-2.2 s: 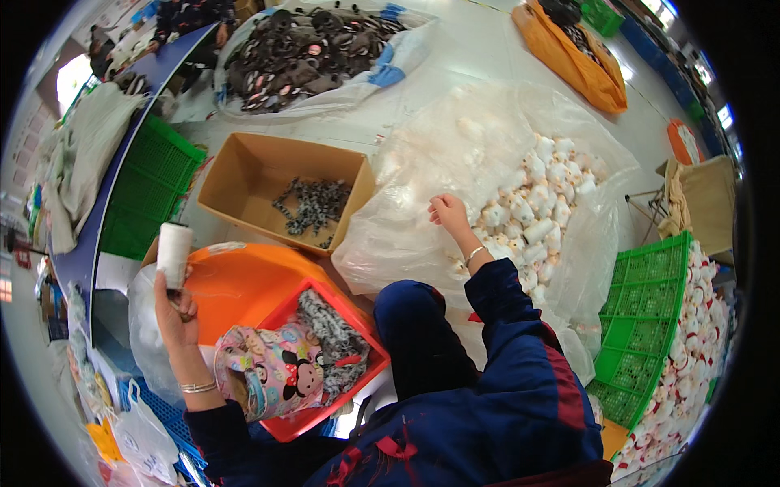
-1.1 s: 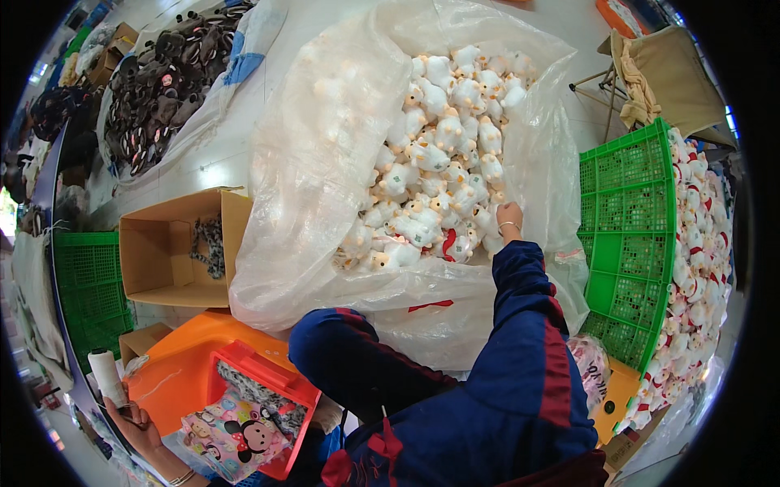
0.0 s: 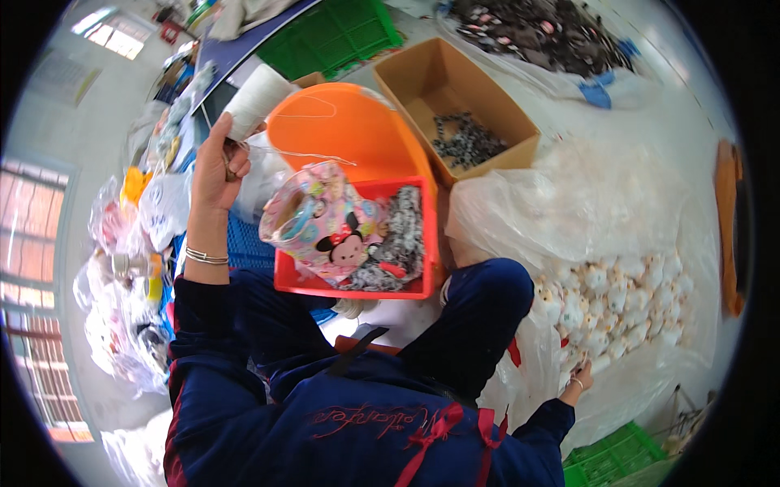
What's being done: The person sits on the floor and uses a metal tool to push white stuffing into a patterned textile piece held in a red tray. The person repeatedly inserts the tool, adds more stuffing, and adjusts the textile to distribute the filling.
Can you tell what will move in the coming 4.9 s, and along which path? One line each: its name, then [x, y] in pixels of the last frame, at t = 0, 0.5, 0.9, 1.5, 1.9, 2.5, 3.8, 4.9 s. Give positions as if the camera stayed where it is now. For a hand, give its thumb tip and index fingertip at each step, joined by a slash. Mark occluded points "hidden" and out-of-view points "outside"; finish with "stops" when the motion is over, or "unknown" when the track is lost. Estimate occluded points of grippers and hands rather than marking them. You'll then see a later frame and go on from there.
large white thread spool: [257, 100] [215, 174] [214, 193] [223, 192] [229, 190] [258, 206] hidden hidden
slim white thread spool: [566, 261] [379, 107] [199, 195] [229, 237] [214, 249] [214, 249] hidden hidden
pink Minnie Mouse fabric bag: [321, 222] [321, 222] [321, 222] [369, 235] [382, 238] [352, 260] [305, 229] [313, 221]
brass-handled awl: [229, 158] [207, 204] [198, 226] [206, 227] [213, 226] [239, 228] [281, 237] hidden
left hand: [231, 112]/[257, 115] [199, 195]/[214, 190] [201, 214]/[214, 203] [208, 216]/[222, 205] [214, 213]/[229, 203] [249, 223]/[256, 205] [282, 239]/[291, 234] [322, 250]/[321, 248]
right hand: [589, 357]/[582, 366] [501, 130]/[511, 94] [323, 184]/[309, 168] [356, 247]/[373, 236] [373, 243]/[375, 237] [372, 271]/[365, 266] [339, 156]/[344, 146] [334, 240]/[346, 234]

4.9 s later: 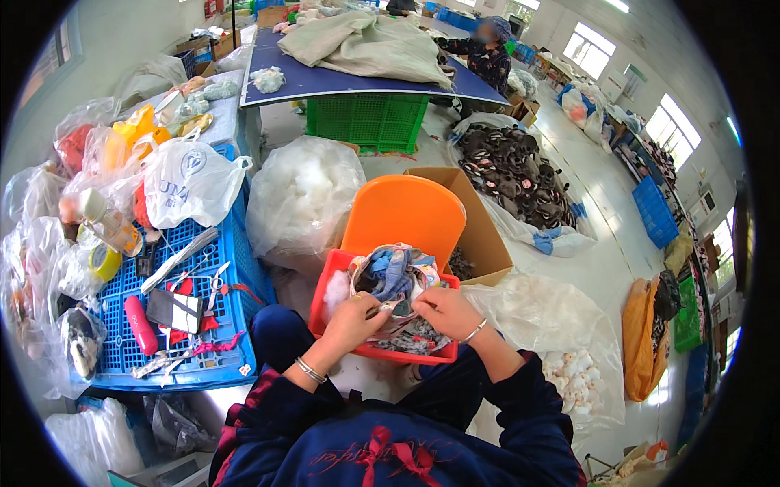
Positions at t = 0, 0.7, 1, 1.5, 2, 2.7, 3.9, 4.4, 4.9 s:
large white thread spool: hidden hidden hidden hidden hidden [376, 296] [375, 277] stops
pink Minnie Mouse fabric bag: [392, 286] [375, 299] [376, 298] [379, 295] [385, 289] [390, 295] [367, 294] stops
brass-handled awl: hidden hidden hidden hidden hidden hidden [395, 233] [390, 249] [396, 249]
left hand: [387, 313]/[378, 310] [398, 314]/[392, 311] [395, 313]/[388, 312] [386, 337]/[384, 321] [357, 304]/[361, 295] [370, 304]/[377, 277] [378, 269]/[383, 252] [382, 270]/[381, 252] [384, 270]/[384, 254]
right hand: [416, 307]/[418, 305] [399, 287]/[405, 292] [403, 290]/[404, 299] [424, 279]/[423, 287] [403, 314]/[415, 316] [411, 316]/[401, 313] [387, 243]/[388, 236] [384, 256]/[379, 238] [389, 255]/[385, 237]

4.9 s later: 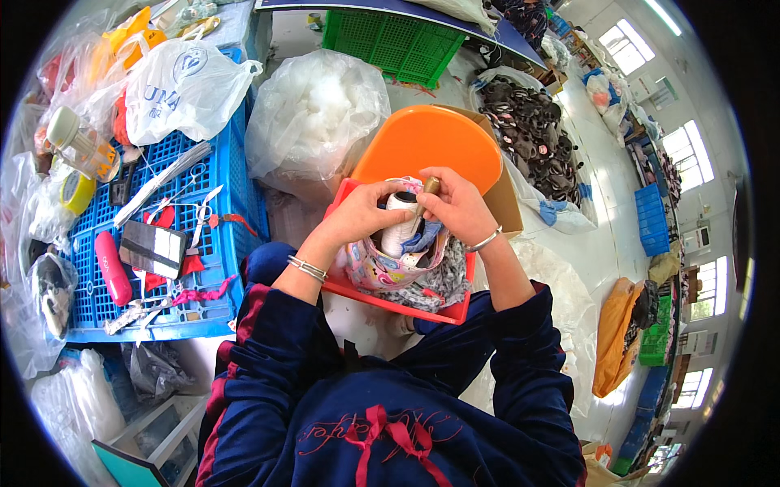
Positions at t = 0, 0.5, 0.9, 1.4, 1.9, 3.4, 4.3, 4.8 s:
large white thread spool: [399, 223] [399, 224] [397, 222] [397, 219] [392, 191] [400, 215] [384, 202] [382, 203]
brass-handled awl: [429, 192] [430, 194] [431, 195] [426, 184] [384, 142] [405, 158] [421, 153] [413, 168]
left hand: [411, 215]/[411, 195] [416, 217]/[411, 197] [415, 213]/[409, 190] [410, 202]/[407, 188] [386, 164]/[378, 159] [411, 212]/[407, 188] [383, 165]/[397, 171] [380, 165]/[392, 166]
right hand: [421, 198]/[418, 177] [425, 205]/[421, 198] [443, 179]/[438, 184] [476, 171]/[467, 176] [457, 187]/[447, 188] [410, 169]/[403, 154] [415, 154]/[417, 142] [403, 173]/[408, 155]

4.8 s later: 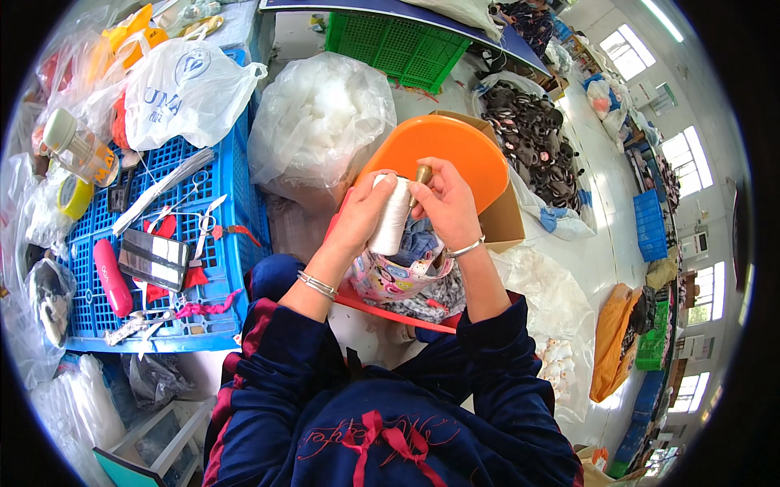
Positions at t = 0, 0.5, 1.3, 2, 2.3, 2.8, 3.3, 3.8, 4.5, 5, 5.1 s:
large white thread spool: [390, 215] [398, 206] [383, 249] hidden hidden hidden hidden hidden hidden hidden hidden
pink Minnie Mouse fabric bag: [401, 258] [403, 258] [404, 254] [414, 229] [265, 193] [50, 269] [56, 253] stops
brass-handled awl: [422, 180] [432, 188] [401, 247] hidden hidden hidden hidden hidden hidden hidden hidden
metal tweezers with red grip: hidden hidden hidden hidden hidden hidden hidden hidden [426, 302] [441, 246] [449, 238]
grey patterned plush strip: hidden hidden hidden hidden hidden hidden hidden hidden [384, 259] [409, 249] [413, 249]
left hand: [389, 177]/[399, 177] [410, 193]/[403, 167] [384, 263]/[380, 244] [397, 229]/[386, 234] [151, 165]/[164, 177] [20, 263]/[24, 265] unknown
right hand: [412, 186]/[417, 166] [442, 216]/[448, 198] [429, 273]/[427, 258] [467, 221]/[463, 197] [552, 248]/[536, 209] [508, 260]/[495, 245] [509, 278]/[498, 269] [415, 287]/[419, 281] [406, 285]/[410, 283] [434, 256]/[435, 256] [438, 244]/[440, 248]

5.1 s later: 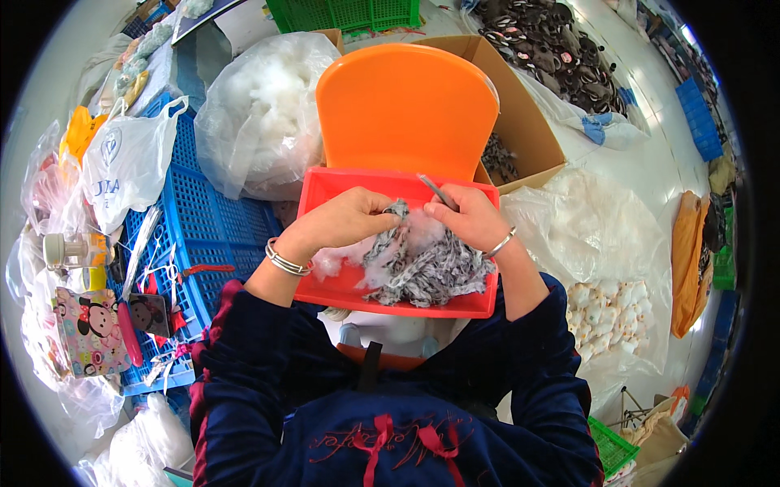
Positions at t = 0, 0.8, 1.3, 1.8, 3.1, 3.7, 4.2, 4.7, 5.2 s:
metal tweezers with red grip: [444, 197] [513, 170] [501, 162] [482, 159] [404, 191] [405, 191] [408, 193] [410, 199] [402, 192]
grey patterned plush strip: [390, 229] [449, 178] [439, 194] [463, 152] [350, 146] [349, 147] [351, 137] [366, 163] [358, 152]
left hand: [395, 221]/[389, 230] [378, 237]/[373, 237] [411, 225]/[408, 230] [412, 238]/[394, 242] [360, 167]/[372, 168] [360, 168]/[371, 170] [363, 175]/[369, 181] [380, 183]/[374, 202] [369, 168]/[382, 181]
right hand: [428, 211]/[436, 214] [495, 161]/[492, 164] [479, 161]/[474, 167] [453, 152]/[456, 161] [412, 201]/[414, 201] [415, 203]/[418, 204] [421, 204]/[424, 203] [420, 209]/[424, 210] [408, 203]/[412, 204]

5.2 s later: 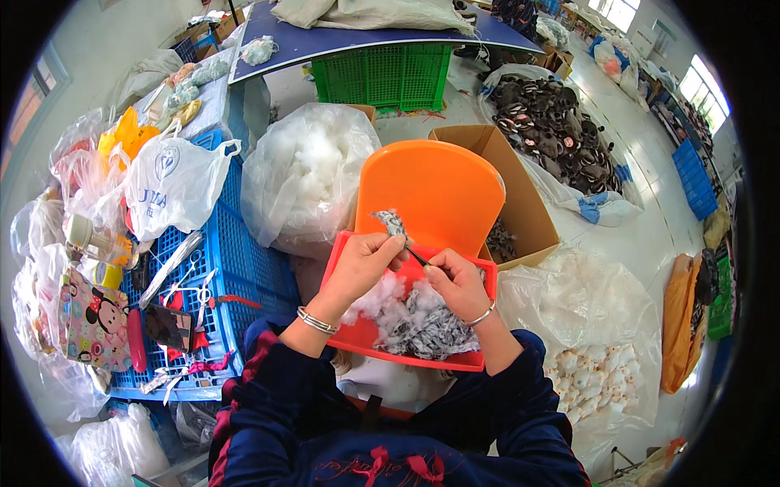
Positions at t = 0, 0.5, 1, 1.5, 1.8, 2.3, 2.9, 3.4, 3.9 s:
metal tweezers with red grip: [422, 262] [421, 262] [422, 259] [421, 258] [421, 259] [447, 257] [447, 261] [457, 252] [454, 258]
grey patterned plush strip: [392, 225] [400, 235] [404, 212] [410, 218] [394, 208] [359, 197] [397, 225] [404, 230] [393, 222]
tuft of white stuffing: hidden hidden hidden hidden hidden [430, 293] [431, 282] [436, 267] [426, 251]
left hand: [400, 239]/[408, 251] [400, 237]/[397, 252] [414, 242]/[414, 259] [404, 232]/[410, 243] [413, 240]/[419, 258] [381, 220]/[379, 232] [408, 259]/[411, 262] [418, 257]/[420, 266] [402, 245]/[407, 256]
right hand: [426, 271]/[429, 272] [427, 273]/[430, 275] [425, 266]/[425, 273] [427, 269]/[430, 272] [422, 267]/[421, 273] [446, 272]/[450, 268] [439, 287]/[435, 277] [438, 280]/[436, 267] [459, 268]/[459, 256]

